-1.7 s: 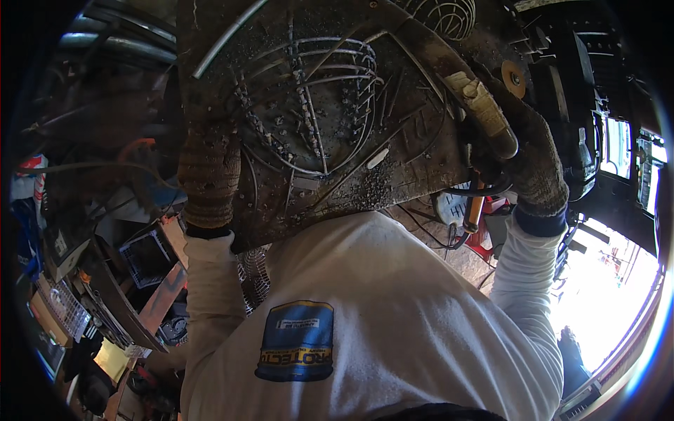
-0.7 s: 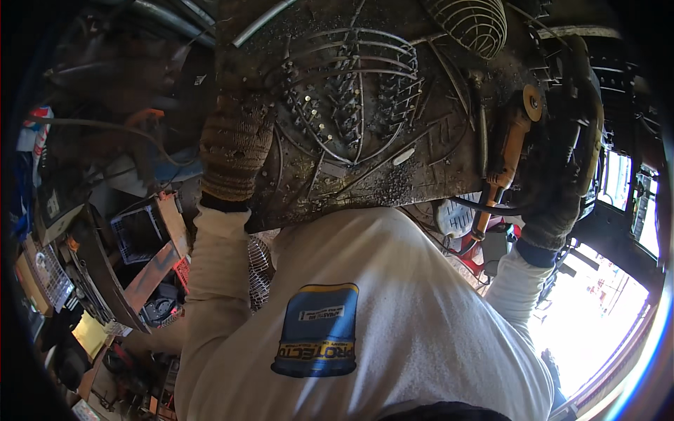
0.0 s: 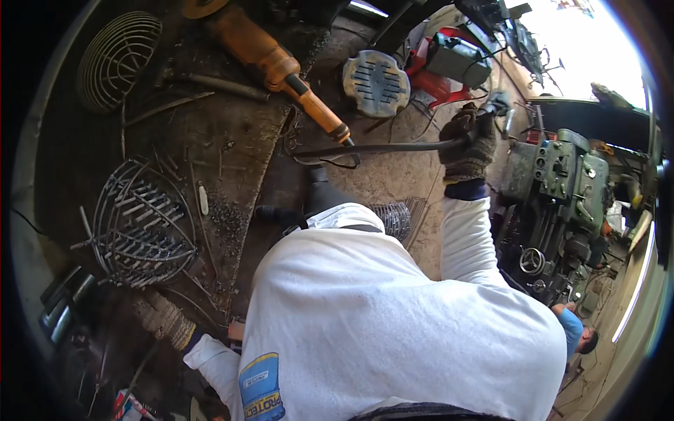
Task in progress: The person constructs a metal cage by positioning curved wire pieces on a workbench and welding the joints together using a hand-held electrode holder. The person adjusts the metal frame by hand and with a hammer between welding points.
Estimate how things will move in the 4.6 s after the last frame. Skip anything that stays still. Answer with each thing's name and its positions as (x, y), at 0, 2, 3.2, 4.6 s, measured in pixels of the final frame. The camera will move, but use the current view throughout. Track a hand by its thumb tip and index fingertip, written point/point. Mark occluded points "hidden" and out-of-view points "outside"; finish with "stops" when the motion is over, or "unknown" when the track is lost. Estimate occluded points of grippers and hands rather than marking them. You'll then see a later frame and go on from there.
welding electrode holder: (487, 118) (370, 98) hidden hidden
metal-handled hammer: (216, 83) (216, 83) (89, 150) (81, 244)
left hand: (147, 290)/(139, 283) (149, 277)/(136, 277) (156, 270)/(138, 274) (158, 306)/(152, 302)
right hand: (495, 115)/(480, 110) (443, 65)/(445, 54) (123, 138)/(94, 117) (82, 204)/(66, 224)

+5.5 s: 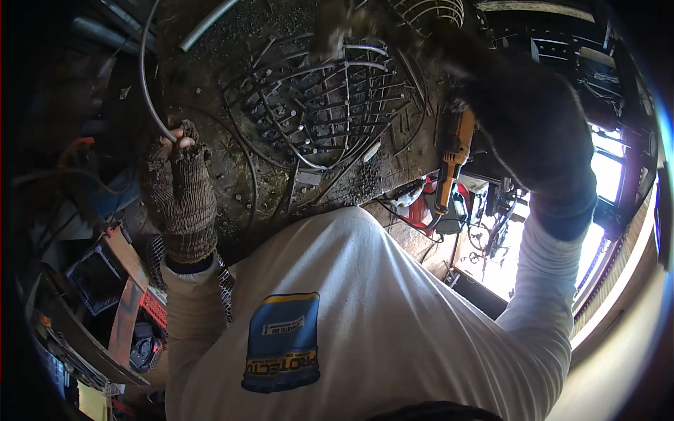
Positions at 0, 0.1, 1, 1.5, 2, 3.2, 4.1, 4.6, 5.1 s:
metal-handled hammer: (427, 40) (429, 21) (403, 84) (410, 64) (411, 13) (415, 25) (450, 90) (428, 107) (469, 86)
curved metal wire piece: (142, 55) (142, 53) (147, 53) (147, 53) (145, 54) (146, 51) (152, 34) stops
right hand: (471, 88)/(437, 53) (474, 76)/(445, 35) (459, 105)/(421, 67) (476, 92)/(437, 57) (478, 74)/(443, 40) (486, 104)/(451, 53) (452, 146)/(449, 96) (447, 149)/(445, 96) (465, 135)/(467, 85)

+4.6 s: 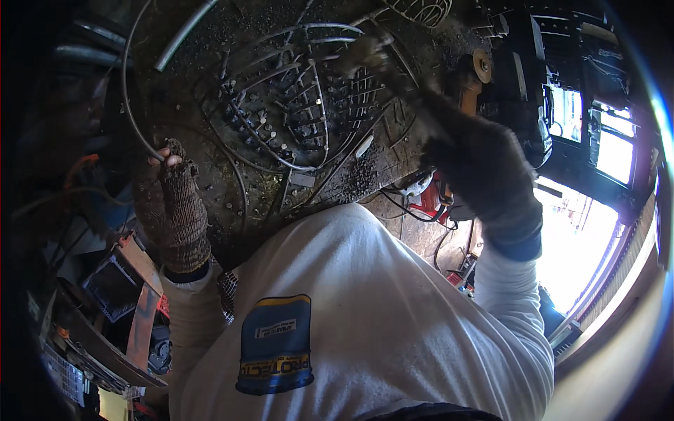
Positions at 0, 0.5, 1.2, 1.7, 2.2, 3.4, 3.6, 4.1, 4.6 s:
metal-handled hammer: (416, 93) (460, 66) (451, 88) (428, 128) (413, 132) hidden hidden hidden hidden
curved metal wire piece: (125, 58) (124, 58) (118, 49) (258, 12) (274, 26) (291, 79) stops
left hand: (169, 163)/(162, 150) (175, 164)/(161, 150) (158, 175)/(151, 161) (134, 172)/(130, 155) (167, 165)/(165, 151) (198, 142)/(186, 127) (209, 141)/(207, 123) stops
right hand: (438, 138)/(431, 79) (458, 121)/(456, 65) (441, 131)/(449, 89) (410, 151)/(427, 125) (418, 155)/(433, 132) (373, 78)/(365, 57) (372, 78)/(365, 60) (371, 77)/(366, 57) (375, 77)/(369, 54)

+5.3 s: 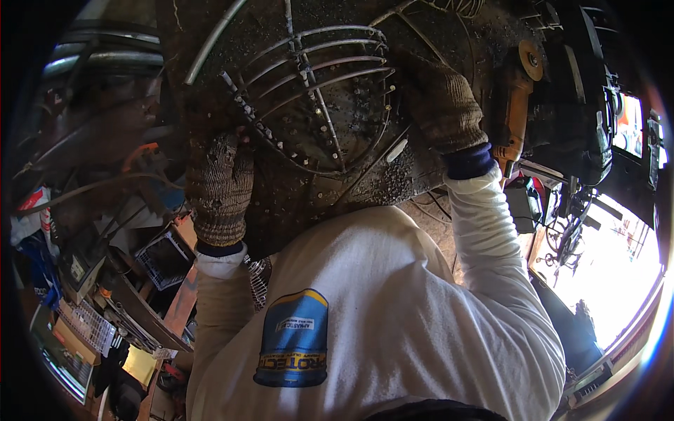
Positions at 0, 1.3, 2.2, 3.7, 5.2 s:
curved metal wire piece: (318, 85) (310, 63) (286, 48) (282, 61) (299, 68)
left hand: (240, 147)/(239, 131) (229, 138)/(217, 123) (222, 122)/(207, 112) (220, 147)/(224, 122) (235, 137)/(220, 122)
right hand: (404, 77)/(398, 52) (426, 66)/(430, 41) (490, 175)/(493, 145) (437, 53)/(428, 31) (389, 73)/(388, 49)

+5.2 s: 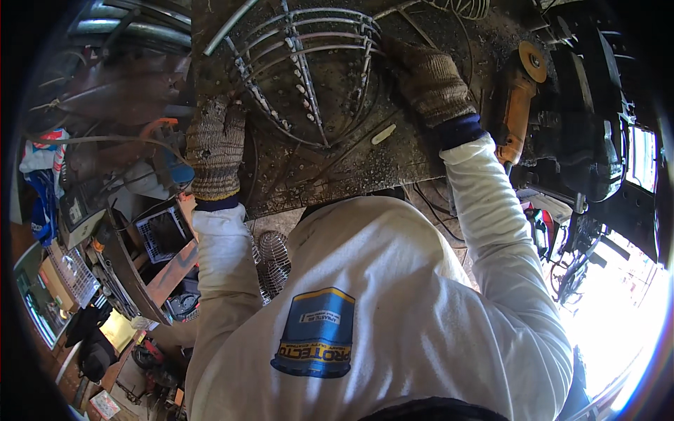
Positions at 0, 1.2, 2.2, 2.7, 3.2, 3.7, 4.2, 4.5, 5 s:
curved metal wire piece: (302, 52) (301, 49) (302, 49) (303, 50) (301, 51) (304, 48) (256, 38) (255, 30) (201, 28)
left hand: (238, 107)/(228, 93) (234, 108)/(227, 98) (220, 117)/(223, 97) (235, 112)/(228, 99) (235, 110)/(229, 99) (218, 123)/(213, 104) (199, 116)/(200, 104) (196, 111)/(199, 96) (162, 114)/(154, 99)
right hand: (385, 62)/(387, 42) (387, 61)/(387, 45) (387, 64)/(388, 41) (385, 62)/(386, 43) (384, 62)/(387, 42) (515, 89)/(527, 70) (525, 206)/(526, 198) (456, 229)/(454, 229) (479, 200)/(497, 201)

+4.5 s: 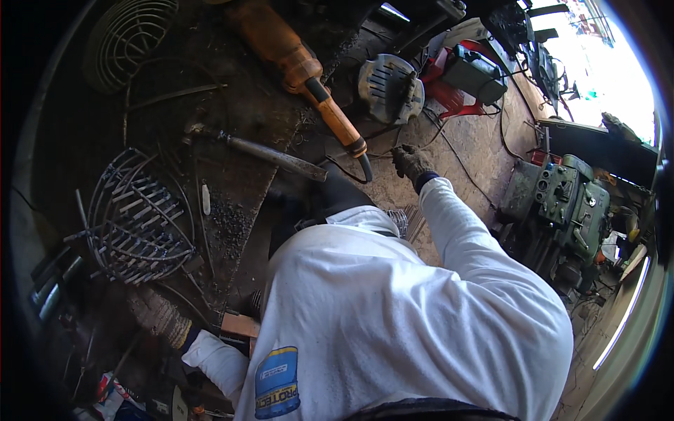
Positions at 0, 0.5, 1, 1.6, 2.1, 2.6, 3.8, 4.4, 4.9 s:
welding electrode holder: (408, 100) (403, 94) (411, 94) (524, 33) (236, 21) outside (155, 28) (133, 77) (132, 78)
curved metal wire piece: (111, 210) (91, 246) (90, 234) (128, 191) (142, 190) (144, 194) stops
left hand: (142, 290)/(134, 282) (132, 311)/(119, 310) (134, 304)/(125, 298) (150, 266)/(139, 263) (156, 272)/(147, 267) (158, 269)/(148, 268) (156, 274)/(144, 272) stops
right hand: (393, 146)/(394, 147) (395, 98)/(409, 82) (398, 106)/(398, 103) (506, 115)/(481, 67) (278, 143)/(267, 86) (367, 133)/(322, 45) (145, 91)/(146, 53) (120, 152)/(125, 100) (117, 157)/(119, 100)

